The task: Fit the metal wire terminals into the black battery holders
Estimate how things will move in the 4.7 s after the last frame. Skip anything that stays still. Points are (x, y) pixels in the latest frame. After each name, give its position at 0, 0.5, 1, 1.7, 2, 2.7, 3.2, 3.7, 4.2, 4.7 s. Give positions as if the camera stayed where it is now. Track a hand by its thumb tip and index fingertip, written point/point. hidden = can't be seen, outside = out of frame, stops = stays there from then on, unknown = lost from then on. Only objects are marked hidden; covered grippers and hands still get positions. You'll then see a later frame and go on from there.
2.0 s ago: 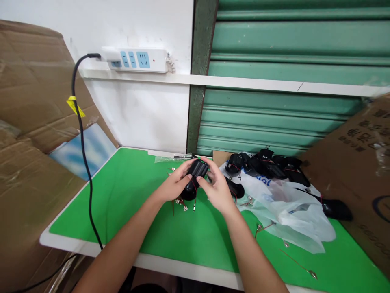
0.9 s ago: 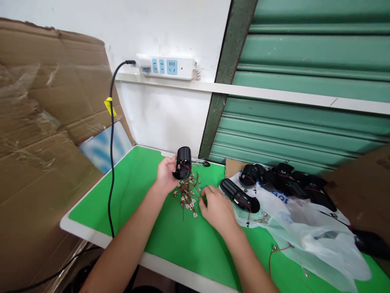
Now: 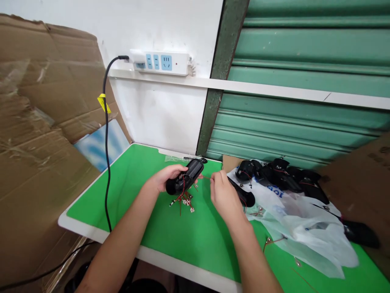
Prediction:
black battery holder: (186, 177) (186, 178) (190, 180) (194, 185) (195, 184) (195, 183) (196, 184) (198, 182) (199, 179) (199, 183)
red wire with metal terminal: (207, 178) (207, 178) (207, 177) (201, 181) (202, 182) (200, 181) (200, 183) (201, 185) (204, 190) (202, 196)
left hand: (189, 170)/(199, 173) (191, 167)/(200, 172) (194, 169)/(201, 177) (203, 173)/(198, 181) (201, 171)/(198, 180) (200, 170)/(196, 177) (200, 171)/(200, 178) (200, 170)/(200, 178) (201, 181)/(205, 169) (205, 186)/(205, 176)
right hand: (212, 179)/(210, 182) (213, 179)/(210, 181) (206, 175)/(206, 179) (202, 181)/(200, 180) (203, 180)/(198, 180) (202, 180)/(196, 179) (202, 181)/(199, 183) (204, 181)/(200, 183) (206, 181)/(208, 167) (202, 185)/(206, 170)

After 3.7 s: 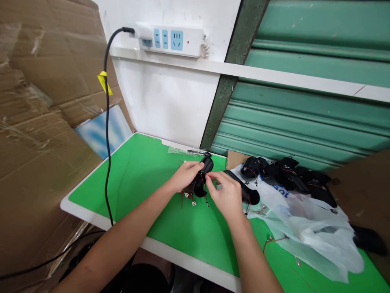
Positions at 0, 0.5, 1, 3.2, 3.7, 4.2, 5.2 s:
black battery holder: (245, 190) (245, 190) (245, 190) (245, 190) (244, 193) (241, 189) (199, 162)
red wire with metal terminal: (205, 179) (208, 185) (206, 191) hidden hidden hidden hidden
left hand: (206, 164)/(205, 172) (206, 175)/(210, 163) (210, 181)/(210, 170) unknown
right hand: (209, 176)/(205, 177) (212, 176)/(214, 161) (207, 180)/(212, 165) (206, 182)/(201, 173) (222, 184)/(225, 173) (220, 185)/(220, 172) (207, 179)/(207, 166)

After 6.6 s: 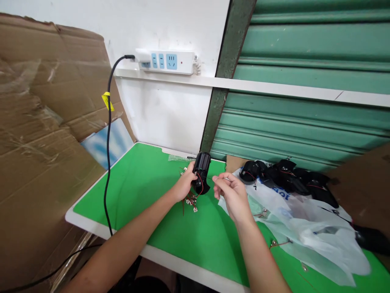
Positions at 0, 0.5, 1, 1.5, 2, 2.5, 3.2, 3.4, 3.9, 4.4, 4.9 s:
black battery holder: (201, 173) (204, 178) (202, 179) (201, 179) (202, 180) (202, 180) (204, 179) (205, 180) stops
red wire with metal terminal: (218, 179) (213, 174) (203, 178) (204, 182) (205, 182) (205, 181) (204, 185) (203, 186) (202, 188) stops
left hand: (197, 178)/(203, 165) (203, 176)/(207, 168) (200, 179)/(207, 164) (200, 180)/(209, 164) (200, 180)/(210, 165) (199, 181)/(209, 167) (200, 182)/(207, 166) (201, 184)/(210, 166) (202, 178)/(209, 163) (206, 180)/(211, 169) (203, 180)/(210, 170)
right hand: (212, 176)/(217, 180) (213, 176)/(211, 171) (209, 180)/(202, 177) (208, 182)/(209, 168) (210, 182)/(211, 171) (209, 182)/(210, 175) (207, 183)/(204, 181) (208, 184)/(204, 180) (212, 181)/(222, 159) (207, 184)/(211, 162) (205, 184)/(210, 163)

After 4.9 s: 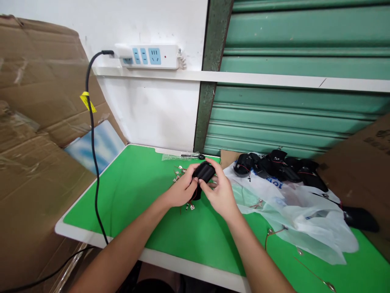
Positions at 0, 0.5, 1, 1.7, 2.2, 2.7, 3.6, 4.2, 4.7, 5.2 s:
black battery holder: (200, 178) (195, 176) (173, 154) (177, 161) (194, 179) stops
red wire with metal terminal: (197, 186) (193, 186) (178, 159) (178, 167) hidden hidden hidden hidden hidden hidden
red wire with metal terminal: hidden hidden (183, 197) (194, 181) (204, 173) (202, 174) (201, 174) (200, 175) (197, 178) (197, 190)
left hand: (198, 177)/(204, 166) (194, 172)/(199, 164) (174, 153)/(171, 149) (174, 156)/(179, 152) (196, 168)/(201, 171) (195, 167)/(201, 172) (195, 164)/(202, 173) (195, 165)/(203, 174) (195, 177)/(198, 171) (200, 182)/(202, 172)
right hand: (200, 180)/(203, 159) (202, 178)/(211, 155) (185, 196)/(185, 198) (195, 178)/(195, 179) (203, 173)/(203, 171) (202, 174)/(201, 172) (203, 174)/(199, 172) (202, 175)/(198, 173) (200, 177)/(195, 175) (201, 183)/(202, 163)

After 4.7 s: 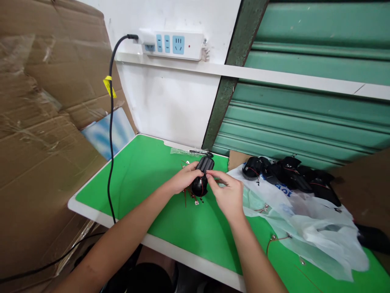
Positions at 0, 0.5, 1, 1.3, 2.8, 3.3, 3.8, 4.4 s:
black battery holder: (253, 168) (253, 168) (253, 168) (253, 168) (253, 168) (253, 168) (255, 168) (242, 158)
red wire with metal terminal: (206, 175) (205, 187) (205, 188) (205, 187) hidden hidden hidden hidden
red wire with metal terminal: hidden hidden hidden hidden (201, 179) (210, 173) hidden hidden
left hand: (203, 174)/(206, 169) (208, 179)/(211, 169) stops
right hand: (209, 175)/(204, 172) (209, 181)/(213, 161) (207, 180)/(212, 167) (207, 178)/(212, 165) (209, 175)/(200, 180) (215, 172)/(209, 174) (244, 176)/(245, 175) (251, 169)/(247, 166)

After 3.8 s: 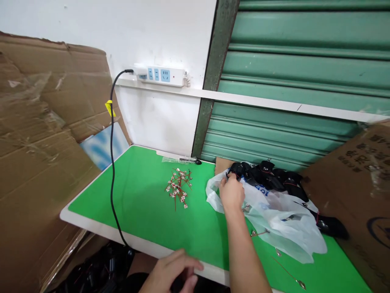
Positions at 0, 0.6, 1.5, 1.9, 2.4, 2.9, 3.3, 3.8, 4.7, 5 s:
black battery holder: (235, 172) (222, 163) (196, 167) (198, 191) (197, 182) (198, 180) (198, 177) stops
red wire with metal terminal: hidden hidden hidden hidden (209, 171) (206, 174) (207, 172) (198, 174) (196, 177) (197, 178)
left hand: (195, 266)/(206, 260) (200, 160)/(199, 157) (183, 171)/(192, 157) (199, 186)/(206, 181) (196, 182)/(205, 170) (195, 179)/(203, 170) (194, 177)/(202, 167) (192, 175)/(200, 168) stops
right hand: (226, 179)/(228, 178) (228, 172)/(227, 169) (205, 172)/(206, 173) (204, 173)/(204, 173) (206, 168)/(209, 169) (204, 170)/(210, 173) (204, 170)/(208, 171) (198, 174)/(198, 173) (198, 178)/(198, 167) (200, 178)/(199, 167)

